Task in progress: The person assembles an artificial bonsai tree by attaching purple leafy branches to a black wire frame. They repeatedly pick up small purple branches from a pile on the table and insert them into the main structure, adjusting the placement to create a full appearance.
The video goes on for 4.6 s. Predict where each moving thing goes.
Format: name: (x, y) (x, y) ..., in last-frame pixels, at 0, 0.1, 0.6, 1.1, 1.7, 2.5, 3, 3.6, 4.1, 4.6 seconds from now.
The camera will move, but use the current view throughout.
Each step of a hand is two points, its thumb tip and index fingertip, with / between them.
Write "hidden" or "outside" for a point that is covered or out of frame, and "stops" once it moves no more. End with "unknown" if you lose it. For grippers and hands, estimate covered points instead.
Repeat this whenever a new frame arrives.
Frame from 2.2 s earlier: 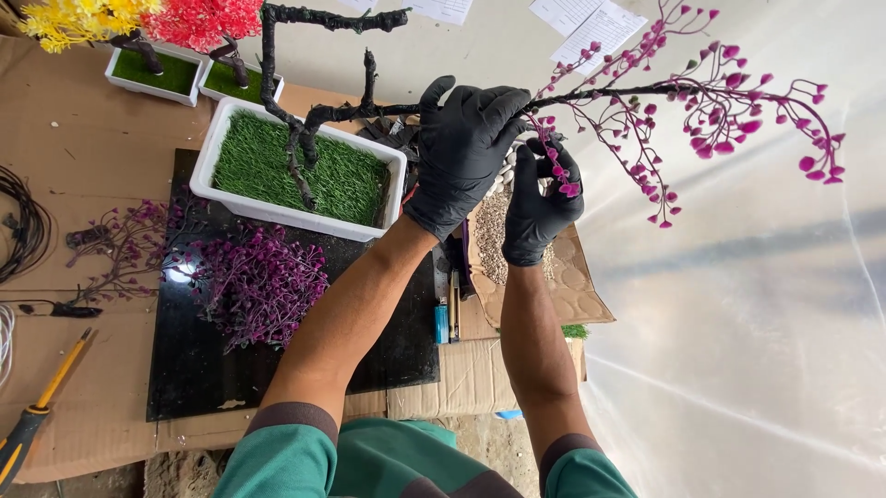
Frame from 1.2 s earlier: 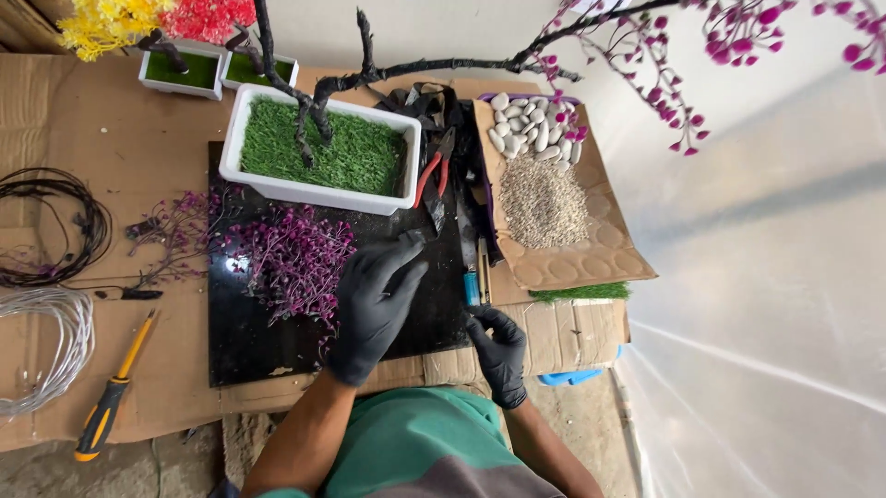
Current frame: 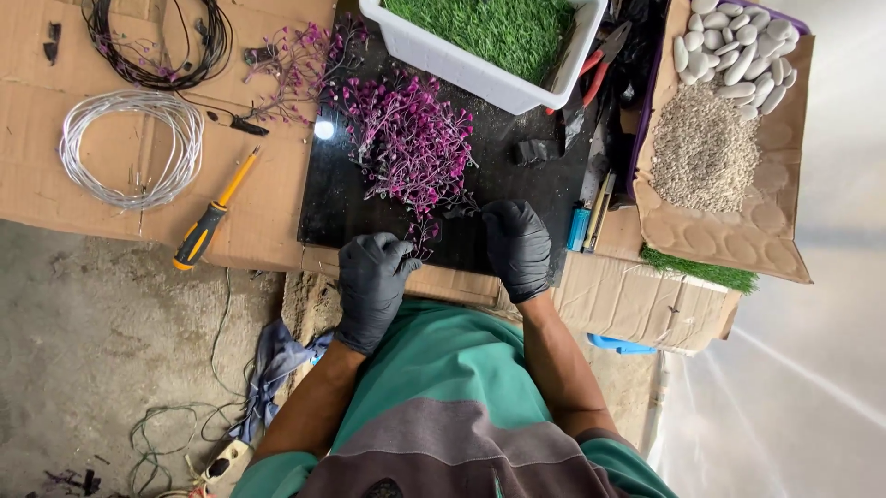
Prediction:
purple leafy sprig: hidden hidden hidden hidden hidden hidden hidden hidden (505, 152) (550, 165)
pile of purple sprigs: (411, 145) (411, 145) (427, 148) (423, 140) (418, 144) (396, 136) (393, 138) (392, 122) (409, 129) (418, 139)
left hand: (421, 261)/(407, 245) (421, 259)/(406, 249) (435, 212)/(418, 216) (391, 185)/(387, 188) (427, 220)/(423, 209) (376, 183)/(374, 165) (396, 202)/(376, 169) (377, 169)/(368, 162) (371, 165)/(361, 156) (352, 160)/(346, 151)
right hand: (489, 214)/(490, 209) (498, 215)/(497, 208) (493, 220)/(493, 217) (476, 161)/(485, 150) (465, 174)/(474, 148) (516, 162)/(520, 146) (515, 190)/(510, 174) (447, 170)/(455, 159) (528, 168)/(540, 161) (575, 182)/(582, 176)

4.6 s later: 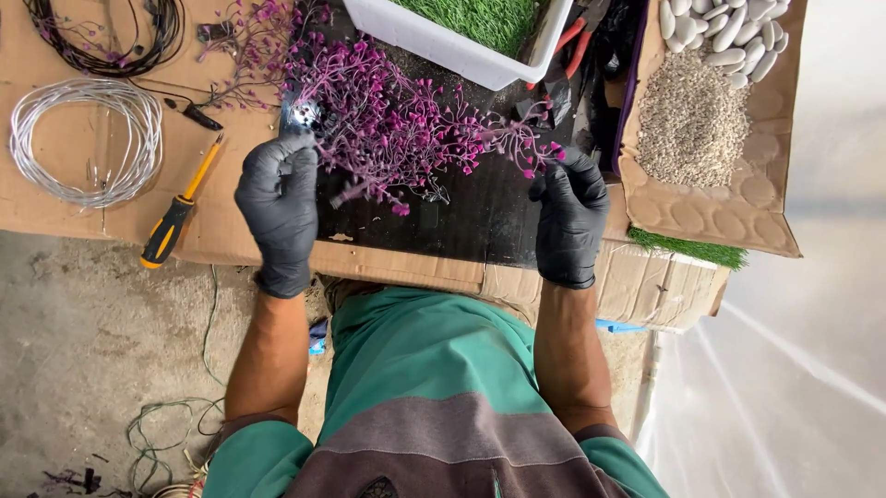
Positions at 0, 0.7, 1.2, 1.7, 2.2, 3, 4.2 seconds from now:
purple leafy sprig: (523, 147) (481, 185) (565, 205) (722, 169) outside outside outside
left hand: (313, 150)/(305, 141) (435, 171)/(430, 161) (518, 195)/(517, 189) (653, 161)/(661, 142) (756, 43)/(752, 22) outside outside
right hand: (550, 163)/(557, 157) (514, 195)/(514, 189) (513, 208)/(515, 197) (649, 162)/(637, 164) (813, 70)/(796, 76) outside outside

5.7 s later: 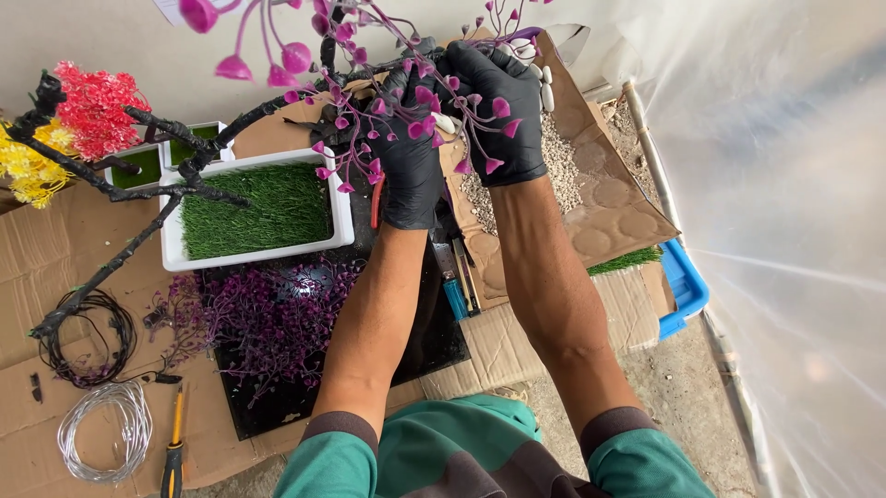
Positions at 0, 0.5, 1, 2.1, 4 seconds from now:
purple leafy sprig: (504, 22) (512, 19) (525, 21) (520, 26) (498, 29)
left hand: (380, 102)/(400, 74) (413, 99)/(404, 73) (408, 98)/(408, 77) (384, 108)/(395, 78) (416, 86)/(396, 61)
right hand: (449, 67)/(448, 48) (445, 66)/(448, 37) (448, 53)/(449, 34) (446, 52)/(441, 42) (445, 293)/(452, 263)

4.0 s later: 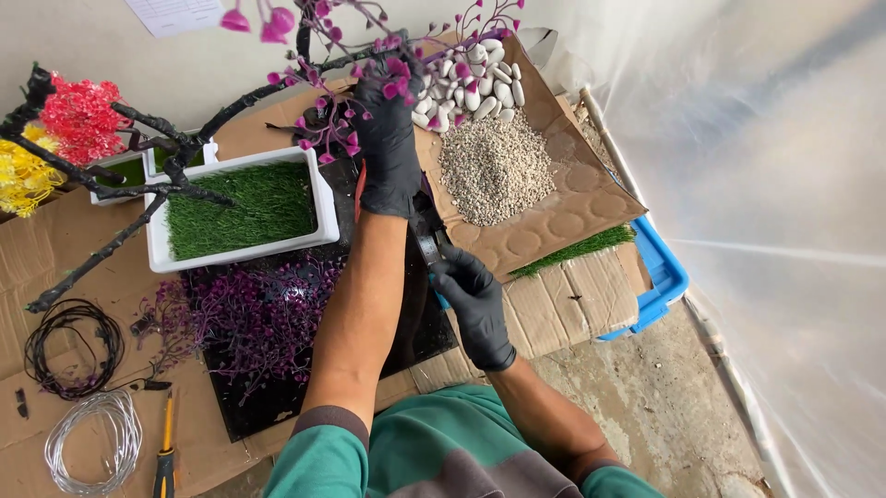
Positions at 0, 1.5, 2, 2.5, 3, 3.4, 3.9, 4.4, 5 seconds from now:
purple leafy sprig: hidden hidden hidden (345, 281) (325, 316) (337, 333) (419, 269) (490, 265) (486, 168)
left hand: (400, 84)/(380, 61) (271, 400)/(256, 398) (273, 371)/(242, 364) (254, 365)/(202, 356) (283, 320)/(273, 308) (286, 315)/(288, 308) (350, 284)/(363, 278) (415, 242)/(423, 237) (417, 145)/(418, 148)
right hand: (438, 279)/(443, 251) (302, 391)/(301, 365) (321, 339)/(321, 333) (372, 296)/(377, 298) (374, 322)/(378, 331) (385, 316)/(376, 343) (406, 315)/(410, 298) (426, 251)/(430, 248) (426, 154)/(426, 157)

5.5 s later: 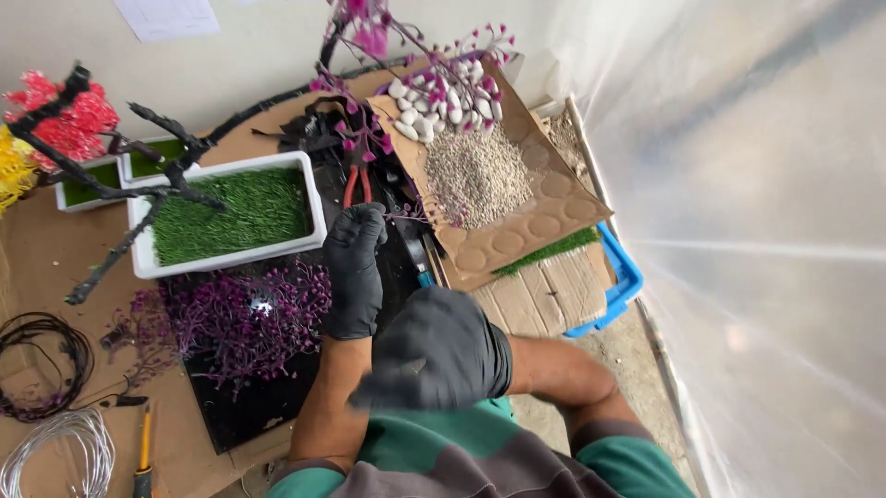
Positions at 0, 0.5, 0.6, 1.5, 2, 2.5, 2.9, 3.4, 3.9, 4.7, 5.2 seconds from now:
purple leafy sprig: (429, 213) (433, 232) (428, 218) (464, 142) (472, 142) (471, 136) (475, 141) (476, 144) (478, 147) (488, 157) (491, 160)
left hand: (378, 213)/(378, 209) (375, 227)/(378, 224) (366, 217)/(371, 215) (387, 123)/(391, 115) (356, 120)/(351, 101) (385, 96)/(363, 86) (386, 92)/(363, 85) (392, 106)/(377, 96) (398, 100)/(384, 93) (349, 121)/(368, 105) (342, 129)/(371, 105)
right hand: (374, 409)/(356, 392) (239, 478)/(239, 447) (321, 370)/(323, 349) (400, 128)/(405, 137) (386, 101)/(383, 84) (389, 102)/(395, 81) (391, 92)/(397, 81) (390, 114)/(392, 105) (393, 129)/(399, 132) (402, 140)/(399, 123) (391, 137)/(400, 119)

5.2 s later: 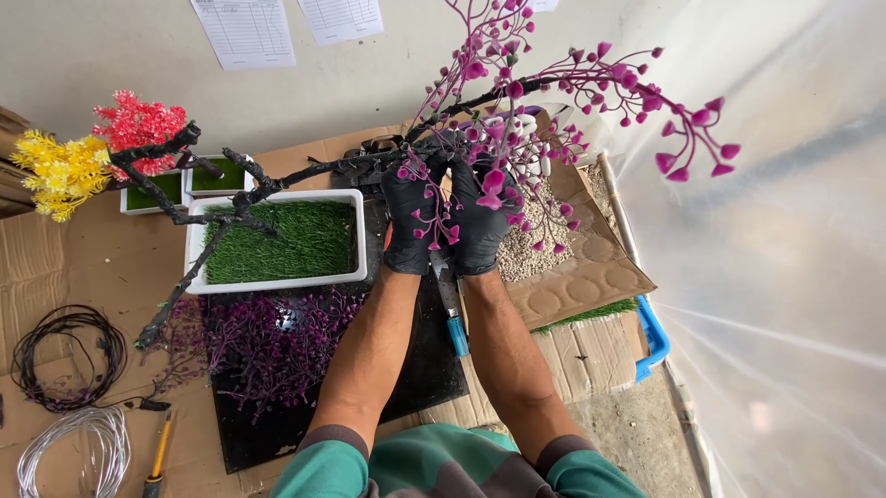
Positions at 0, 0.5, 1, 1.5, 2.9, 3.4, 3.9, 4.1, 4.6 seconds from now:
purple leafy sprig: (540, 216) (541, 215) (544, 210) (536, 201) (534, 194) (537, 191) (538, 186) (545, 191) (547, 307)
left hand: (399, 166)/(429, 147) (459, 146)/(443, 169) (450, 152)/(441, 165) (449, 153)/(439, 154) (441, 157)/(444, 156) (446, 151)/(441, 142) (450, 144)/(440, 137) (451, 147)/(442, 140) (438, 226)/(435, 206)
right hand: (446, 182)/(458, 167) (450, 177)/(461, 160) (436, 143)/(455, 148) (433, 155)/(459, 152) (424, 141)/(460, 136) (431, 135)/(455, 133) (466, 144)/(467, 152) (485, 161)/(479, 165) (486, 285)/(485, 285)

